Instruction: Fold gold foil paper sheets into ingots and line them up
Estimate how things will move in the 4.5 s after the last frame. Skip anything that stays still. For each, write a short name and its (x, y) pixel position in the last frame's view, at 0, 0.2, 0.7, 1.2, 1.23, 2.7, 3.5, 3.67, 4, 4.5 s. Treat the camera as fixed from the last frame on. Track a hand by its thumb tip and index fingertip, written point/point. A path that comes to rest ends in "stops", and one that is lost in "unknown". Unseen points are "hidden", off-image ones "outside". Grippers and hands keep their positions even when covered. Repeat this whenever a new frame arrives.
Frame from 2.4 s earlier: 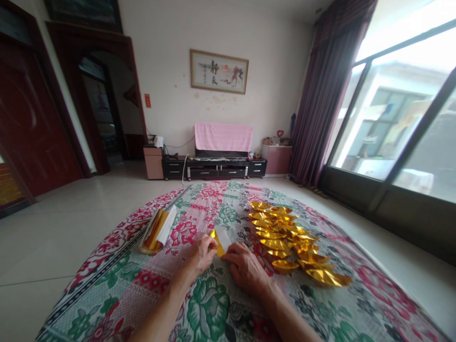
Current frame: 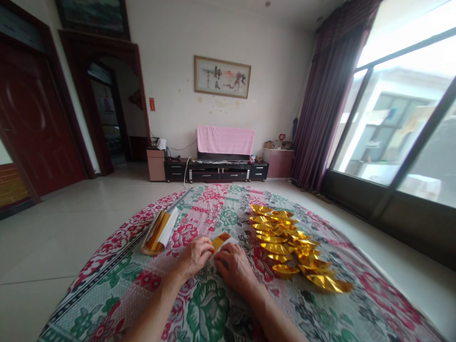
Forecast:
right hand: (219, 262)/(215, 260) (217, 271)/(214, 259) (220, 258)/(216, 258) (218, 259)/(215, 261) (218, 258)/(216, 260) (219, 253)/(216, 258) stops

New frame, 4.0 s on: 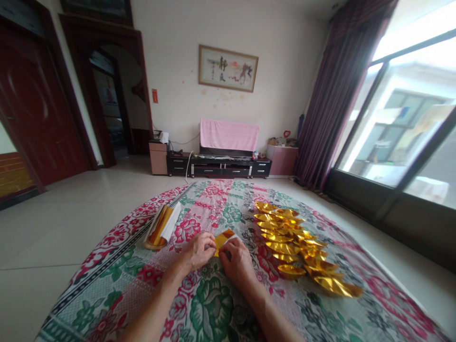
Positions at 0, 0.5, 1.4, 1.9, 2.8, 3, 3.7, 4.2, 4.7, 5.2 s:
left hand: (212, 249)/(217, 250) (212, 251)/(216, 251) (212, 251)/(216, 251) (211, 252)/(215, 251) (209, 246)/(215, 246) (212, 242)/(215, 242) (217, 245)/(221, 249) (218, 254)/(228, 254) (215, 255)/(227, 247) (216, 249)/(227, 243)
right hand: (224, 251)/(221, 254) (224, 252)/(219, 257) (223, 252)/(221, 253) (229, 251)/(222, 253) (233, 252)/(230, 253) (232, 255)/(229, 256) (236, 255)/(230, 250) (235, 258)/(230, 253) (235, 255)/(230, 252) (236, 249)/(230, 250)

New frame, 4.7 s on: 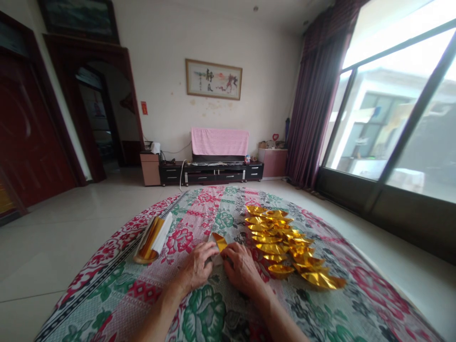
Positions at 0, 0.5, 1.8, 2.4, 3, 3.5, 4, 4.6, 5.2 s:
left hand: (208, 262)/(219, 253) (209, 256)/(219, 249) (216, 259)/(224, 260) (217, 262)/(224, 265) (219, 255)/(218, 259) stops
right hand: (227, 261)/(222, 258) (227, 255)/(222, 256) (230, 252)/(225, 256) (228, 255)/(226, 257) (228, 256)/(225, 258) (228, 256)/(225, 258) (228, 255)/(225, 257) (228, 255)/(222, 255) (227, 259)/(223, 257)

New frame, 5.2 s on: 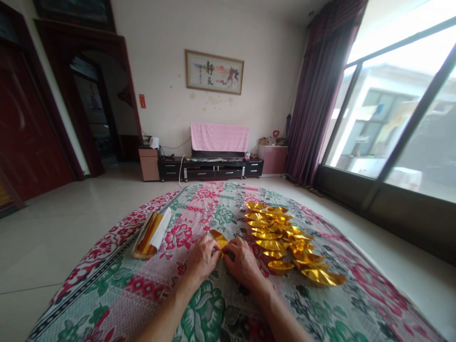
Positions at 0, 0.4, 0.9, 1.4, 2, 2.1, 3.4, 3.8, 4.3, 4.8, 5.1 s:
left hand: (218, 250)/(218, 251) (219, 251)/(220, 251) (214, 249)/(219, 252) (218, 252)/(219, 251) (201, 246)/(210, 244) (200, 244)/(208, 237) (207, 251)/(216, 252) (202, 255)/(215, 247) (203, 255)/(218, 242) (204, 251)/(215, 246) (205, 251)/(215, 241)

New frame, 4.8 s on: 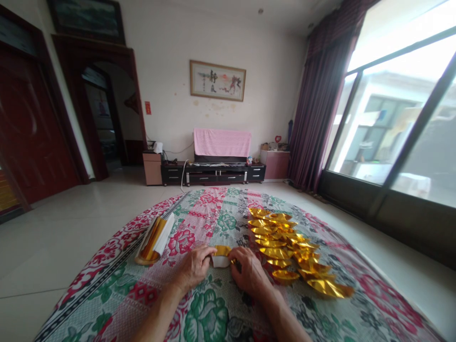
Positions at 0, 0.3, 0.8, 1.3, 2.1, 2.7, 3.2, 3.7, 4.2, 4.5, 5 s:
left hand: (207, 258)/(218, 253) (208, 258)/(218, 248) (212, 264)/(217, 265) (212, 258)/(218, 263) (212, 254)/(218, 251) (212, 248)/(217, 245) (214, 248)/(217, 248) stops
right hand: (236, 266)/(230, 263) (237, 266)/(231, 263) (236, 264)/(231, 263) (236, 260)/(231, 262) (235, 255)/(231, 256) (234, 251)/(231, 254) stops

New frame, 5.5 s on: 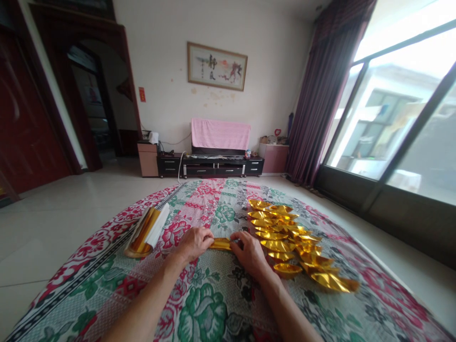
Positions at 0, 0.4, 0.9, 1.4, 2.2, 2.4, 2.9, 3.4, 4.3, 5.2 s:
right hand: (235, 243)/(231, 242) (237, 244)/(232, 247) (236, 242)/(233, 247) (236, 243)/(232, 244) (230, 243)/(229, 246) (232, 244)/(230, 245) (237, 241)/(232, 246) (232, 240)/(223, 236) (228, 242)/(223, 245) (227, 242)/(223, 245)

